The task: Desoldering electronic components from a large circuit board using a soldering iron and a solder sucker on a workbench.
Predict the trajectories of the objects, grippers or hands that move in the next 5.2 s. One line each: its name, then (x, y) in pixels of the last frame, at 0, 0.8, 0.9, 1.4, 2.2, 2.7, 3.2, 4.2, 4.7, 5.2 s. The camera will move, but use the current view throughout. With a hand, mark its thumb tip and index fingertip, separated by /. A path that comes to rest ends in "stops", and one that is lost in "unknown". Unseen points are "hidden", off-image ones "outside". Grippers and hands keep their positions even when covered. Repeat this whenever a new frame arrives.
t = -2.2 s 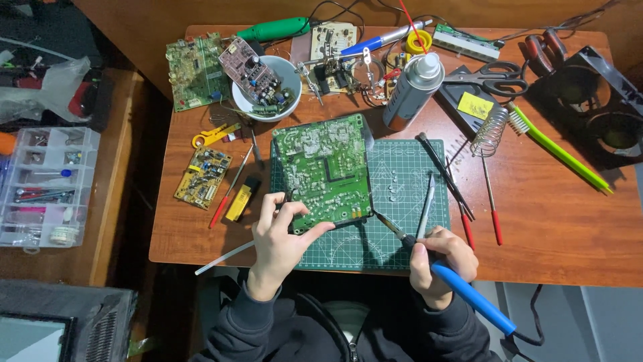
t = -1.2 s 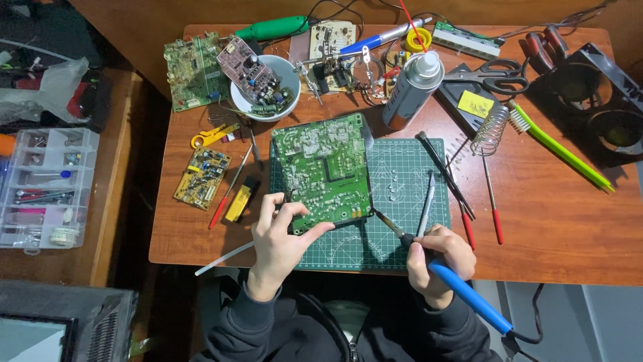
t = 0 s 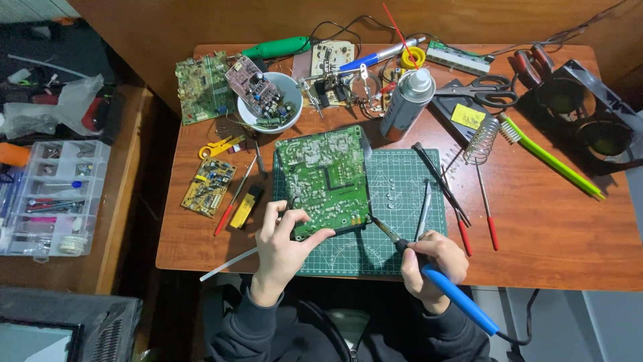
blue-handled soldering iron: (439, 281) (441, 280) (440, 280) (443, 279) (449, 278) (446, 273) (441, 276) (438, 270) (454, 277) (452, 280)
left hand: (329, 230)/(304, 224) (329, 230)/(303, 224) (329, 230)/(303, 224) (330, 230)/(304, 224) (328, 227)/(302, 217) (329, 225)/(309, 200) (329, 225)/(308, 198) (330, 226)/(310, 201) (330, 226)/(309, 201) (329, 233)/(308, 214)
right hand: (407, 247)/(410, 252) (409, 246)/(412, 252) (408, 246)/(411, 252) (413, 246)/(415, 253) (423, 247)/(426, 247) (418, 241)/(421, 248) (410, 246)/(414, 251) (413, 239)/(413, 246) (424, 244)/(430, 257) (424, 244)/(430, 260)

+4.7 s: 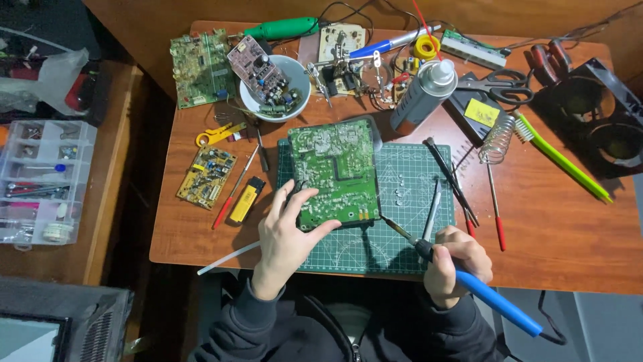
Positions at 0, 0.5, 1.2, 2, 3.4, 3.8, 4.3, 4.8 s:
blue-handled soldering iron: (468, 281) (465, 283) (465, 285) (460, 283) (462, 284) (462, 283) (461, 282) (478, 264)
left hand: (337, 222)/(317, 195) (336, 229)/(315, 209) stops
right hand: (438, 245)/(442, 258) (438, 245)/(442, 261) (441, 245)/(444, 262) (433, 244)/(435, 261) (438, 241)/(434, 257) (438, 243)/(433, 259) (436, 245)/(436, 257) (438, 235)/(441, 233)

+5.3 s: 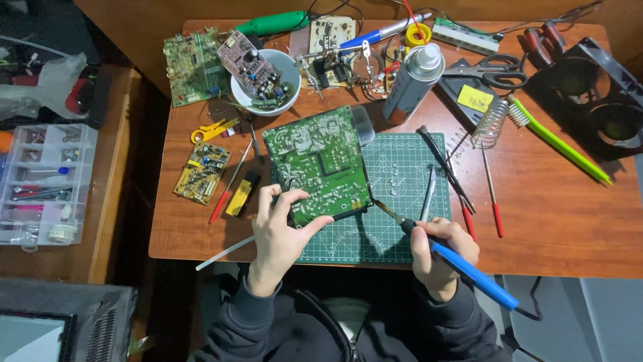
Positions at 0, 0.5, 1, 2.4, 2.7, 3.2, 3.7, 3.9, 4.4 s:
right hand: (418, 224)/(420, 225) (417, 226)/(417, 228) (415, 226)/(416, 228) (421, 233)/(426, 238) (420, 232)/(424, 240) (418, 229)/(417, 232) stops

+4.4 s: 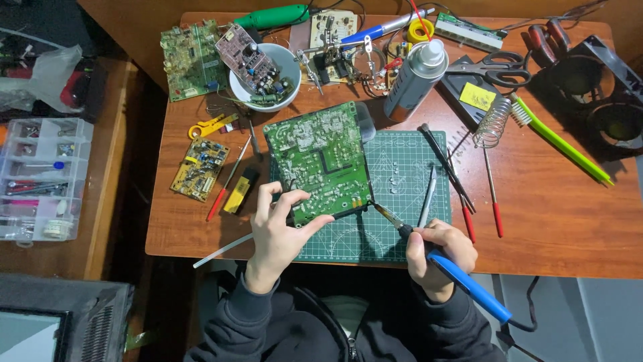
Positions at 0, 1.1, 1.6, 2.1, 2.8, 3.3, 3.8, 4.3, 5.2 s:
right hand: (415, 227)/(415, 231) (416, 227)/(416, 230) (415, 232)/(416, 232) (409, 231)/(410, 233) (405, 235)/(404, 240) (406, 237)/(406, 240) (408, 241)/(411, 243) stops

